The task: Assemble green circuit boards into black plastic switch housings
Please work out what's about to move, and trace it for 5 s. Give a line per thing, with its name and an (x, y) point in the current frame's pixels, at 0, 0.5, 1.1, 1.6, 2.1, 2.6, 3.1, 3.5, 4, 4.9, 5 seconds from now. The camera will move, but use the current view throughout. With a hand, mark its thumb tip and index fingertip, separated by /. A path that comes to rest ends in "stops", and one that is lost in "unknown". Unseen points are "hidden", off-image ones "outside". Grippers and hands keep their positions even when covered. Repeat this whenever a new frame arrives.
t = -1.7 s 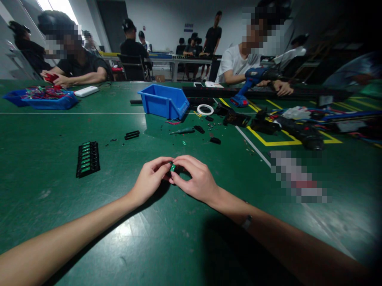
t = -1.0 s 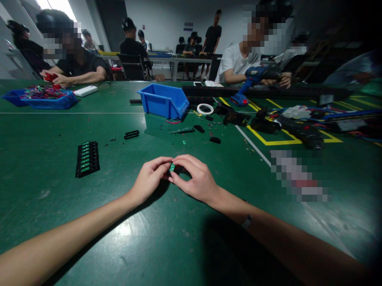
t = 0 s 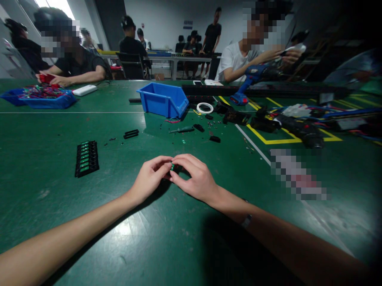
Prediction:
left hand: (175, 164)/(177, 161) (174, 164)/(176, 161) (175, 164)/(175, 161) (174, 163)/(176, 161) (173, 164)/(175, 160) (175, 176)/(178, 163) (175, 175)/(175, 162) (176, 176)/(175, 162) (177, 177)/(179, 161) (176, 177)/(179, 163) (174, 174)/(178, 163)

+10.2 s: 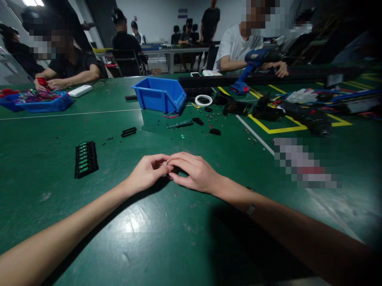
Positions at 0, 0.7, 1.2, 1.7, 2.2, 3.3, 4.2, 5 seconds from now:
left hand: (175, 168)/(176, 164) (175, 168)/(177, 162) (176, 176)/(177, 154) (177, 177)/(179, 156) (177, 177)/(179, 156) (176, 173)/(178, 158) (172, 167)/(174, 160) (170, 167)/(173, 154)
right hand: (173, 174)/(168, 170) (173, 174)/(169, 166) (174, 171)/(173, 167) (174, 174)/(175, 167) (173, 173)/(176, 168) (173, 169)/(179, 167) (175, 159)/(177, 166) (171, 172)/(178, 171)

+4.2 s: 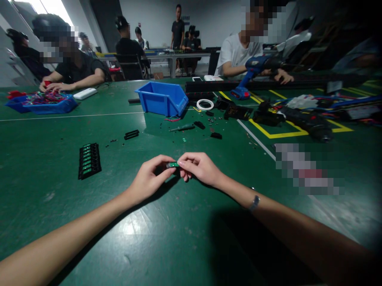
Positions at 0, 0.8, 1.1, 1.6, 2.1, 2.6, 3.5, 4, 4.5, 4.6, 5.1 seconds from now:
left hand: (175, 170)/(176, 164) (172, 170)/(175, 158) (177, 176)/(178, 156) (175, 173)/(178, 159) (173, 167)/(174, 162) (172, 170)/(174, 165) (166, 166)/(169, 166) (166, 165)/(169, 164) stops
right hand: (178, 162)/(179, 169) (173, 175)/(180, 174) (173, 174)/(180, 176) (172, 174)/(181, 177) (180, 158)/(180, 159) (178, 163)/(175, 166) stops

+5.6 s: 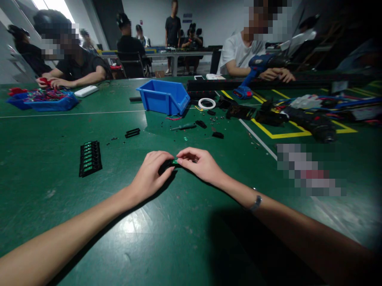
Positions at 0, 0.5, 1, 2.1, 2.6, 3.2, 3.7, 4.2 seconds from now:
right hand: (178, 161)/(177, 159) (177, 163)/(175, 162) (177, 164)/(175, 163) (177, 165)/(175, 165) (176, 165)/(175, 165) (176, 165)/(174, 164) (180, 168)/(174, 161) (180, 172)/(172, 167)

